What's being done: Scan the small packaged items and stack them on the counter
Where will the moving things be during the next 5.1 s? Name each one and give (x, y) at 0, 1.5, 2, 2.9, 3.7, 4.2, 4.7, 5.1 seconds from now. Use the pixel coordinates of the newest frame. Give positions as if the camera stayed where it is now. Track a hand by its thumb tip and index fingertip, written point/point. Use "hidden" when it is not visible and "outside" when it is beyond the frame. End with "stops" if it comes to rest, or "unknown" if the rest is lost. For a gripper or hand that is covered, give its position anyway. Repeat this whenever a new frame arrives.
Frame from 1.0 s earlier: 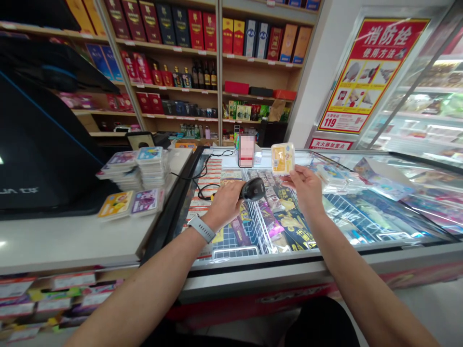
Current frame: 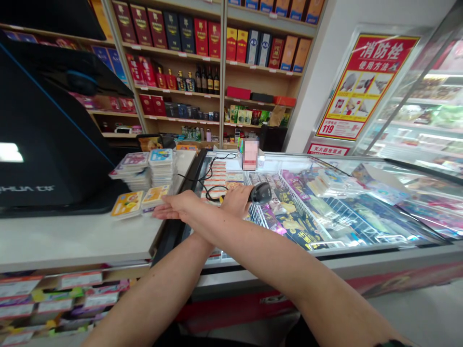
small clear pack with blue label: hidden hidden hidden hidden (309, 176) (305, 180) (300, 187) (295, 189)
right hand: (163, 202)/(155, 205) (237, 168)/(241, 176) (304, 177)/(304, 181) (326, 187)/(328, 177) (314, 183)/(315, 180) (312, 184)/(314, 183) (306, 187)/(309, 181) (301, 188)/(300, 180)

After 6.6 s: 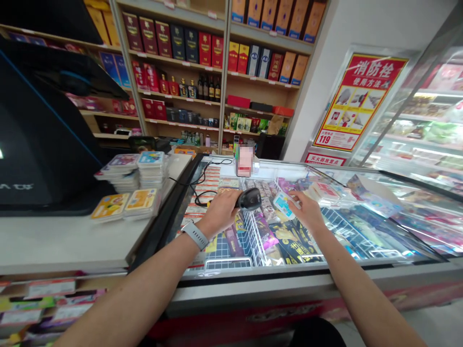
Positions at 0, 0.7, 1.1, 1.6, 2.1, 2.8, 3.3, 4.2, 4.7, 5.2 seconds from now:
small clear pack with blue label: (284, 203) (278, 199) (274, 199) (276, 194) (270, 184) (266, 187) (270, 187) stops
right hand: (290, 201)/(289, 196) (290, 201)/(290, 191) (290, 200)/(289, 197) (289, 196)/(292, 195) (280, 188)/(285, 188) (275, 192)/(279, 192) stops

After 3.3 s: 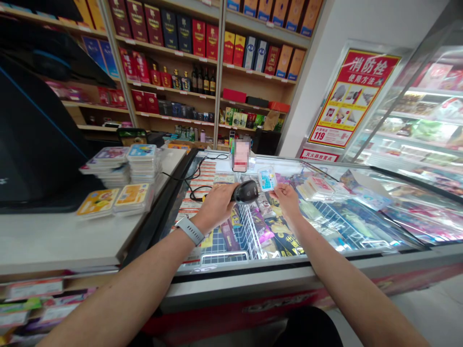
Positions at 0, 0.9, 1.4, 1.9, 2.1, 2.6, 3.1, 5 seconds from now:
small clear pack with blue label: (267, 180) (266, 180) (266, 181) (266, 181) (266, 181) (266, 180) (266, 181) (205, 180)

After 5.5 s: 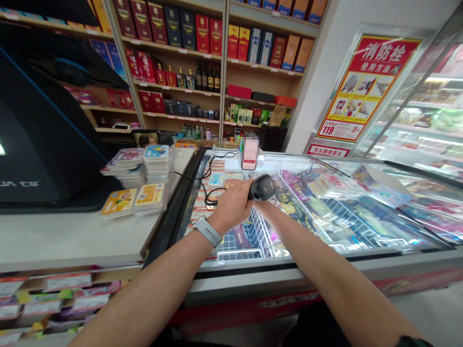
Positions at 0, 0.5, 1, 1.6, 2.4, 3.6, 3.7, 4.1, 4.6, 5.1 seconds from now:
small clear pack with red label: (331, 182) (331, 182) (331, 182) (331, 182) hidden (295, 190) (295, 190) (294, 191) (301, 199) (304, 195)

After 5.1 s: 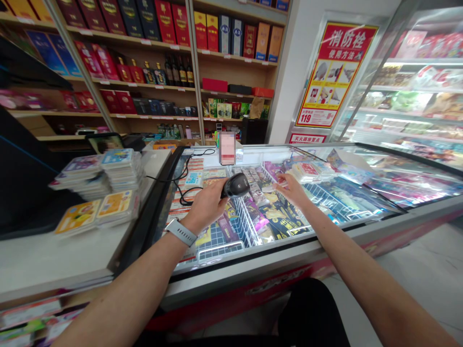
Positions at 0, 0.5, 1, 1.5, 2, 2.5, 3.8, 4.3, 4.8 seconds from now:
small clear pack with red label: (280, 183) (278, 178) (272, 179) (272, 180) (269, 182) (267, 180) (256, 168) (253, 172) (253, 171)
right hand: (274, 185)/(276, 178) (283, 178)/(287, 168) (273, 174)/(269, 166) (273, 184)/(276, 179) (278, 183)/(277, 180) (276, 183)/(276, 180) (260, 173)/(266, 175) (258, 178)/(264, 179) (258, 177)/(264, 180)

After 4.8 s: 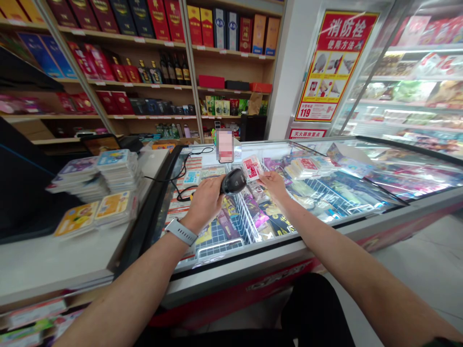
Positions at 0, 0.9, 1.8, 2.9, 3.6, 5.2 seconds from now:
small clear pack with red label: (252, 168) (253, 168) (252, 168) (252, 169) (258, 161) (77, 215)
right hand: (256, 174)/(262, 177) (257, 174)/(264, 176) (257, 173)/(264, 176) (256, 174)/(264, 176) (262, 168)/(267, 171) (61, 227)/(75, 233)

